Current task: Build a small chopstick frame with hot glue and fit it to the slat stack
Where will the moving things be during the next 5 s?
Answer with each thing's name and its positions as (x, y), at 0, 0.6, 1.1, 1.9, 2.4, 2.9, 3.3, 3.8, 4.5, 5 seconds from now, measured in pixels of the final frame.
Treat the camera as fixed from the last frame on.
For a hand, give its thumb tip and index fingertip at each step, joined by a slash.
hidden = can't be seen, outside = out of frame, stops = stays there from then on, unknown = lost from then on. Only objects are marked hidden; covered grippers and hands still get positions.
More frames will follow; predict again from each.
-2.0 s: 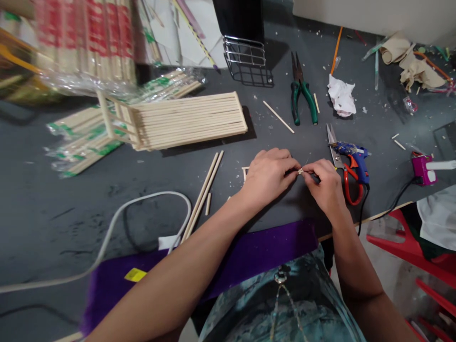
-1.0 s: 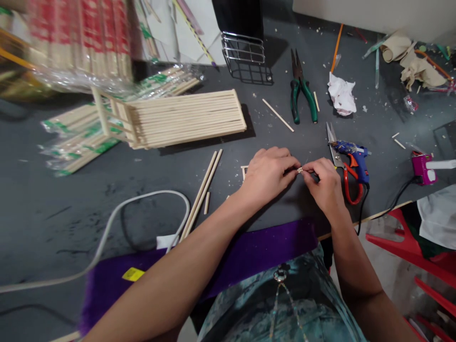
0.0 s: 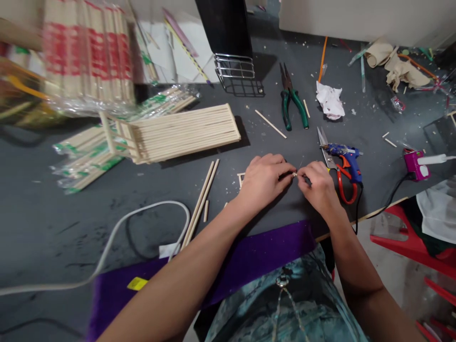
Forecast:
right hand: (301, 175)/(297, 182) (300, 175)/(296, 180) (299, 173)/(296, 178) (299, 176)/(297, 178) (302, 173)/(300, 178) (303, 173)/(300, 178) (303, 173)/(300, 178) (301, 172)/(298, 178) (300, 173)/(298, 178) (322, 166)/(318, 166)

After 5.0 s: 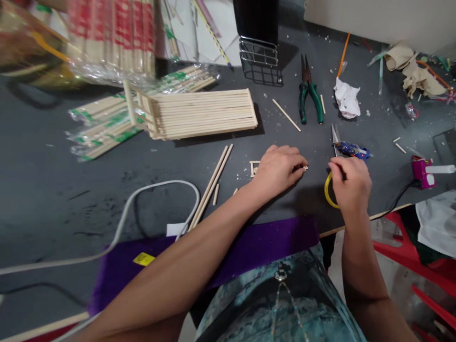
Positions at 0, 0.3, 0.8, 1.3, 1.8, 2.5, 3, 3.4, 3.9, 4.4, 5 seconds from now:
blue hot glue gun: (358, 155) (359, 157) (387, 157) (350, 181) (343, 182) (341, 180) stops
right hand: (334, 163)/(329, 163) (360, 166)/(364, 166) (370, 176)/(378, 165) (342, 196)/(346, 185) (334, 196)/(340, 187) (334, 195)/(340, 185) (334, 195)/(339, 182) (334, 197)/(339, 184) (334, 197)/(340, 187) (335, 194)/(337, 187) (335, 192)/(340, 182)

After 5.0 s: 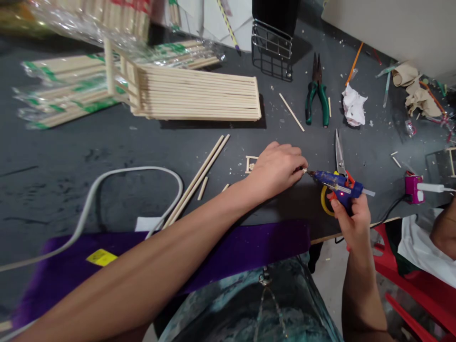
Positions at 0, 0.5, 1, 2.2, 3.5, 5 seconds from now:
blue hot glue gun: (341, 186) (345, 186) (369, 173) (361, 169) stops
right hand: (333, 200)/(338, 190) (337, 201)/(343, 191) (365, 171)/(362, 178) (310, 178)/(303, 174) (311, 179)/(302, 172) (311, 178)/(300, 171)

